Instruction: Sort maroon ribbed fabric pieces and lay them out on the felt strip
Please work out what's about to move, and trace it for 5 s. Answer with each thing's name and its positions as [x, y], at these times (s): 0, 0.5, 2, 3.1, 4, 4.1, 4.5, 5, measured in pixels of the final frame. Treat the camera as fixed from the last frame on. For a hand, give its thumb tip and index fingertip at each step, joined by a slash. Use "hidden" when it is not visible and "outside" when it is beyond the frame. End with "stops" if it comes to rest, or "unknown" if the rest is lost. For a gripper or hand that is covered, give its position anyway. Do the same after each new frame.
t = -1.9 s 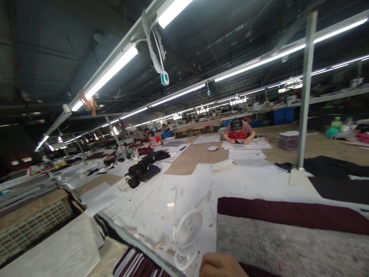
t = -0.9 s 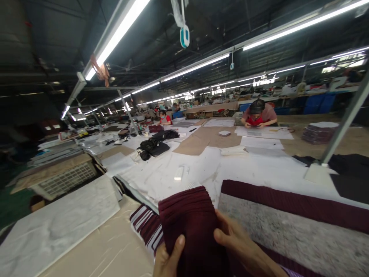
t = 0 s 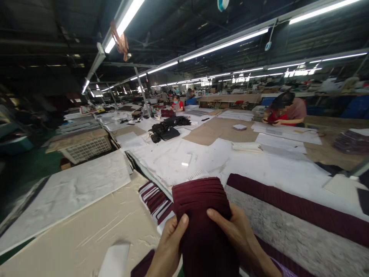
stack of maroon ribbed fabric pieces: [204, 227] [184, 229] [176, 228] [178, 226] [173, 225] [173, 225] [171, 229] [170, 228]
left hand: [189, 215]/[196, 214] [171, 216]/[177, 207] [163, 221]/[166, 215] [169, 223]/[172, 216] [164, 220]/[167, 212] [163, 220]/[166, 214] [163, 227]/[166, 217] [159, 223]/[163, 216]
right hand: [208, 209]/[206, 206] [201, 210]/[198, 202] [183, 220]/[181, 213] [186, 218]/[188, 208] [184, 220]/[182, 216] [185, 220]/[184, 216] [186, 216]/[187, 212] [183, 226]/[182, 213]

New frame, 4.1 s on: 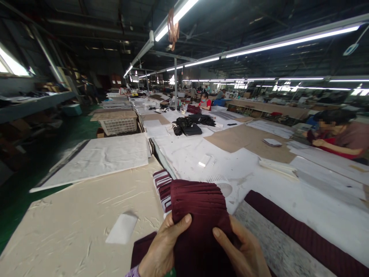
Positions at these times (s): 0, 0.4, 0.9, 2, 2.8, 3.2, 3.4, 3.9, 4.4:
stack of maroon ribbed fabric pieces: [200, 225] [199, 229] [198, 227] [198, 224] [196, 222] [193, 223] [195, 222] stops
left hand: [191, 216]/[192, 210] [191, 223]/[194, 214] [188, 218]/[191, 212] [178, 205]/[187, 201] [173, 200]/[181, 197] [178, 199]/[186, 196] [174, 200]/[183, 198] [173, 198]/[186, 197] [190, 221]/[190, 209]
right hand: [216, 226]/[211, 220] [218, 223]/[218, 218] [214, 231]/[211, 217] [211, 231]/[204, 214] [221, 233]/[215, 224] [205, 240]/[209, 248] [208, 221]/[208, 225] [208, 221]/[200, 210] [214, 221]/[213, 209]

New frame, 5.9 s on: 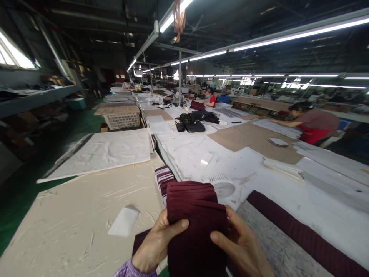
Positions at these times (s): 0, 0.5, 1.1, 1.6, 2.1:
stack of maroon ribbed fabric pieces: [196, 227] [195, 214] [203, 217] outside outside
left hand: [190, 222]/[191, 211] [190, 209]/[189, 205] [196, 206]/[196, 208] [236, 244]/[231, 241] [260, 254]/[255, 253]
right hand: [211, 227]/[210, 211] [208, 235]/[204, 233] [210, 255]/[207, 258] outside outside

